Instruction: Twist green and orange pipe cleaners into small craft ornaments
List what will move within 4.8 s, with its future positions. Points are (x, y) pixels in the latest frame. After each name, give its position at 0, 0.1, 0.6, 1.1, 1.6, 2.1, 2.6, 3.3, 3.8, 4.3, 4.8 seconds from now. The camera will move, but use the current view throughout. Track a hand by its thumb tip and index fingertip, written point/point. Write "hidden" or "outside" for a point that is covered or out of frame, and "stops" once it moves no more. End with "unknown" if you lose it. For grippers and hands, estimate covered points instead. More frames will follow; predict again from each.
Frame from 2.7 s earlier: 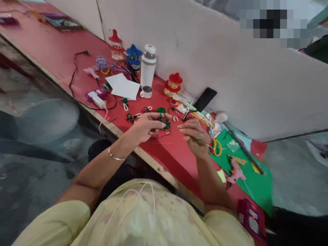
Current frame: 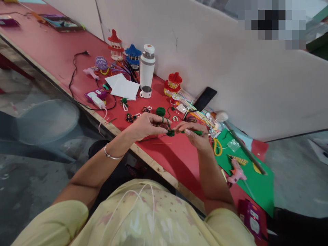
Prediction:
small green crocheted yarn piece: (170, 133) (170, 133) (170, 133) (168, 132) (167, 129) (167, 129) (167, 127) (169, 126) (168, 128) (169, 126) (170, 125)
green-handled crochet hook: (195, 132) (195, 132) (195, 133) (194, 134) (189, 137) (190, 137) (184, 140) (193, 135) (192, 138) (191, 137) (189, 138)
left hand: (168, 133)/(171, 125) (168, 134)/(172, 125) (166, 133)/(171, 126) (164, 131)/(170, 124) (163, 128)/(168, 120) (163, 126)/(167, 119) (163, 125)/(167, 119) (167, 124)/(167, 118) (167, 124)/(168, 119) (168, 124)/(169, 117) (169, 124)/(170, 116)
right hand: (185, 132)/(180, 131) (184, 132)/(179, 131) (185, 132)/(180, 131) (182, 133)/(177, 133) (178, 134)/(174, 132) (180, 134)/(175, 133) (175, 136)/(171, 133) (184, 129)/(179, 128) (182, 134)/(177, 132) (181, 131)/(176, 129) (179, 131)/(176, 128)

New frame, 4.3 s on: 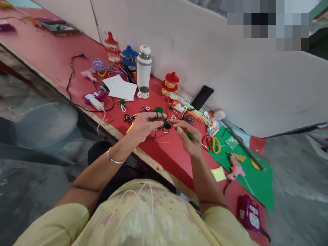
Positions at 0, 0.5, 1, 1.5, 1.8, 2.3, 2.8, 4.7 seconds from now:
small green crocheted yarn piece: (167, 125) (167, 124) (169, 125) (168, 127) (169, 129) (167, 126) (166, 124) (173, 129)
green-handled crochet hook: (188, 135) (186, 136) (187, 135) (190, 134) (192, 134) (186, 140) (177, 144) (188, 134)
left hand: (165, 123)/(166, 117) (166, 123)/(167, 115) (167, 124)/(168, 115) (166, 124)/(168, 116) (169, 125)/(170, 118) (166, 124)/(166, 117) (167, 121)/(165, 113) (172, 128)/(172, 121)
right hand: (178, 130)/(173, 127) (176, 130)/(173, 127) (179, 129)/(175, 126) (181, 132)/(177, 129) (181, 133)/(177, 131) (174, 136)/(169, 132) (167, 135)/(164, 129) (184, 134)/(176, 127)

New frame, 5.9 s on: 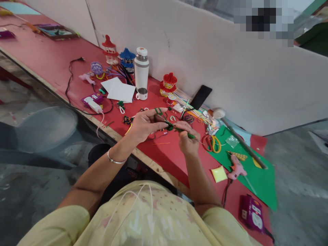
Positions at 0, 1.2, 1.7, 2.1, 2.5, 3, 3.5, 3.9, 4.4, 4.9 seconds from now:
small green crocheted yarn piece: (170, 127) (166, 128) (169, 126) (167, 127) (164, 127) (163, 128) (162, 132) stops
green-handled crochet hook: hidden (184, 138) (183, 139) (185, 139) (189, 140) (193, 143) (196, 145) (196, 147) (198, 143) (196, 139)
left hand: (168, 126)/(167, 110) (166, 126)/(168, 112) (169, 124)/(167, 106) (166, 126)/(164, 107) (164, 125)/(165, 108) (163, 129)/(168, 112) (163, 133)/(171, 118) (165, 135)/(172, 118) (164, 135)/(172, 121) (165, 135)/(174, 123)

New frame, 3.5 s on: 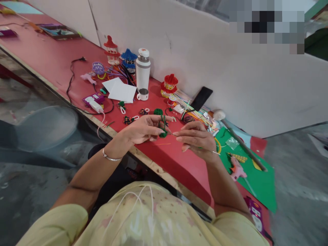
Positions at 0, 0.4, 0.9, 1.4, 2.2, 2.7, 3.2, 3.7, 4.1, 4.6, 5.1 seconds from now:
small green crocheted yarn piece: (163, 133) (164, 134) (163, 135) (165, 135) (166, 128) stops
green-handled crochet hook: (197, 147) (197, 148) (199, 144) (197, 141) (186, 131) (189, 131) stops
left hand: (164, 134)/(173, 119) (166, 136)/(173, 119) (165, 136)/(173, 122) (166, 136)/(175, 124) (168, 129)/(169, 116) (166, 126)/(165, 123) stops
right hand: (180, 149)/(178, 138) (179, 147)/(176, 139) (185, 146)/(179, 139) (188, 141)/(181, 137) (185, 126)/(179, 126) (185, 124)/(182, 125) (185, 124)/(182, 125) (186, 124)/(182, 126) (184, 125)/(180, 125) (185, 126)/(181, 126) (183, 126)/(178, 126)

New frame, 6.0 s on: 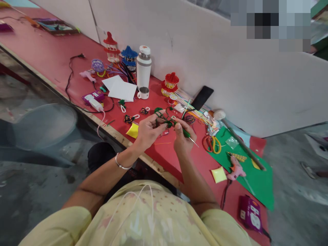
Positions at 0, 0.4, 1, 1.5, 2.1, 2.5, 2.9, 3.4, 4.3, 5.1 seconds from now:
green-handled crochet hook: (184, 132) (184, 132) (183, 133) (182, 132) (185, 129) (188, 132) (191, 134) (190, 136) (188, 137) (181, 143)
right hand: (177, 124)/(175, 120) (176, 125)/(174, 120) (175, 126)/(176, 122) (175, 127)/(174, 122) (181, 127)/(178, 125) (182, 128)/(178, 126) (183, 131)/(180, 129) (180, 132)/(178, 129) (178, 132)/(176, 130) (168, 136)/(168, 131)

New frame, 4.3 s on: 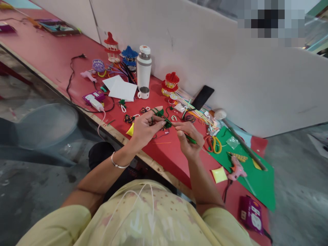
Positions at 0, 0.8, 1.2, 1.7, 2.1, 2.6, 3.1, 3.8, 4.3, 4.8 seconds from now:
small green crocheted yarn piece: (168, 124) (166, 125) (168, 123) (167, 127) (167, 128) (172, 131) (170, 125) (165, 129) (164, 134) (172, 132)
green-handled crochet hook: (188, 137) (181, 143) (178, 146) (187, 141) (190, 142) (191, 137) (180, 139) (192, 141) (199, 141) (188, 136)
left hand: (168, 123)/(163, 109) (165, 123)/(162, 108) (167, 123)/(163, 107) (165, 123)/(164, 108) (167, 125)/(166, 110) (171, 130)/(174, 115) (173, 124)/(166, 108) (165, 128)/(168, 115) (166, 134)/(173, 122) (172, 133)/(176, 119)
right hand: (178, 132)/(175, 130) (168, 136)/(168, 131) (168, 133)/(167, 128) (172, 138)/(171, 131) (175, 138)/(173, 133) (183, 135)/(178, 131) (172, 133)/(172, 127) (177, 139)/(176, 132) (183, 145)/(181, 137) (183, 136)/(173, 130)

